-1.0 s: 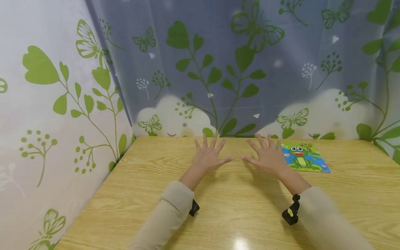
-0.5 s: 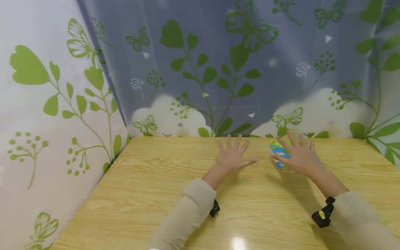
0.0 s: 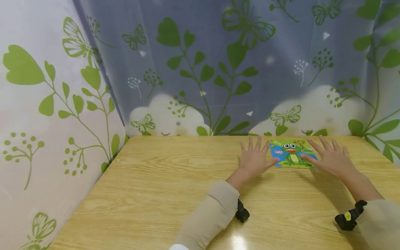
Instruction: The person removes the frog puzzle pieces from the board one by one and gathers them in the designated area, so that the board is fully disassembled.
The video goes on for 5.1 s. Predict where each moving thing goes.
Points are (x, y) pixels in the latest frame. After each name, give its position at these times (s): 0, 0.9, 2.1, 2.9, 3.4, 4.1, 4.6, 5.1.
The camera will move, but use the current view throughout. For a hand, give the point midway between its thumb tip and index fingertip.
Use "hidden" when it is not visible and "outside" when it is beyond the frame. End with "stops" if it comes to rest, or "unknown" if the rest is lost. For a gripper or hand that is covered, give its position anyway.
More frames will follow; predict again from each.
frog puzzle board: (294, 153) (295, 153) (278, 160) (261, 167) (253, 170) (244, 174) (237, 178) (232, 180)
left hand: (271, 148) (278, 157) (262, 163) unknown
right hand: (299, 146) (301, 158) (286, 165) (271, 172) (264, 176) (256, 181) (250, 185) unknown

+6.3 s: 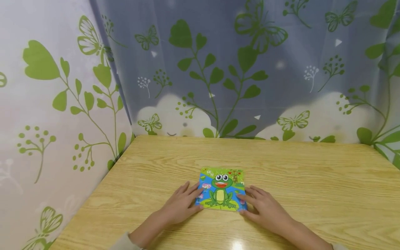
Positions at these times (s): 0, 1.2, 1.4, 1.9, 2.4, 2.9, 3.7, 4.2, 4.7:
green and blue corner puzzle piece: (207, 174) (207, 174) (207, 174) (206, 174) (207, 174) (208, 174) (211, 174) (225, 171) (243, 172)
right hand: (236, 199) (212, 176) (208, 173) (208, 172) (208, 172) (207, 171) (209, 171) (223, 168) (243, 169)

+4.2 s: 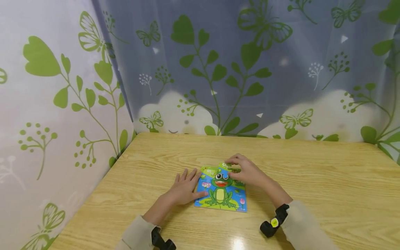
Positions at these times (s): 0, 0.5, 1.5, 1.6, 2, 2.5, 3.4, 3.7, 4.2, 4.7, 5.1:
green and blue corner puzzle piece: (226, 169) (245, 170) (257, 176) stops
right hand: (225, 166) (245, 167) (255, 173) (255, 173) (256, 173) (255, 173) (224, 171) (222, 171) stops

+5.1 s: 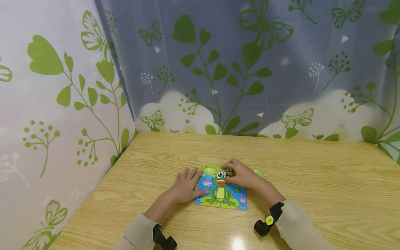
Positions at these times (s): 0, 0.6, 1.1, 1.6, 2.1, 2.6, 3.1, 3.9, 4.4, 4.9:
frog eyes puzzle piece: (223, 173) (225, 170) (245, 168) (270, 168) (278, 173) stops
right hand: (221, 170) (224, 168) (245, 165) (268, 166) (276, 171) (274, 174) (274, 174) (268, 169) (238, 170) (232, 171)

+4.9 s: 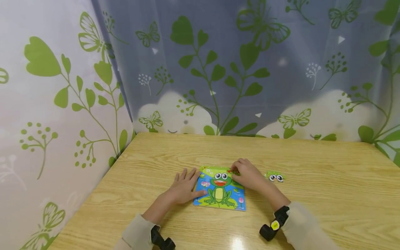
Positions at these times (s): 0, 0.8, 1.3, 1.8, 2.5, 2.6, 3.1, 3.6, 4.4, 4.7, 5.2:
fruit tree corner puzzle piece: (234, 173) (236, 173) (236, 173) (237, 172) (264, 170) (268, 171) (292, 172) (295, 178) stops
right hand: (230, 171) (229, 173) (230, 172) (234, 169) (261, 167) (265, 166) (287, 168) (292, 173) (291, 174) (287, 170) (256, 169)

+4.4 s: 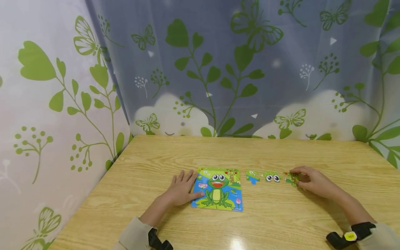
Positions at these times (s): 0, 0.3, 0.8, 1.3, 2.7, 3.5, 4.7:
blue lotus puzzle piece: (202, 185) (202, 185) (202, 185) (202, 185) (202, 185) (203, 184) (209, 181)
right hand: (288, 174) (284, 170) (253, 170) (219, 175) (207, 180) (208, 180) (214, 176)

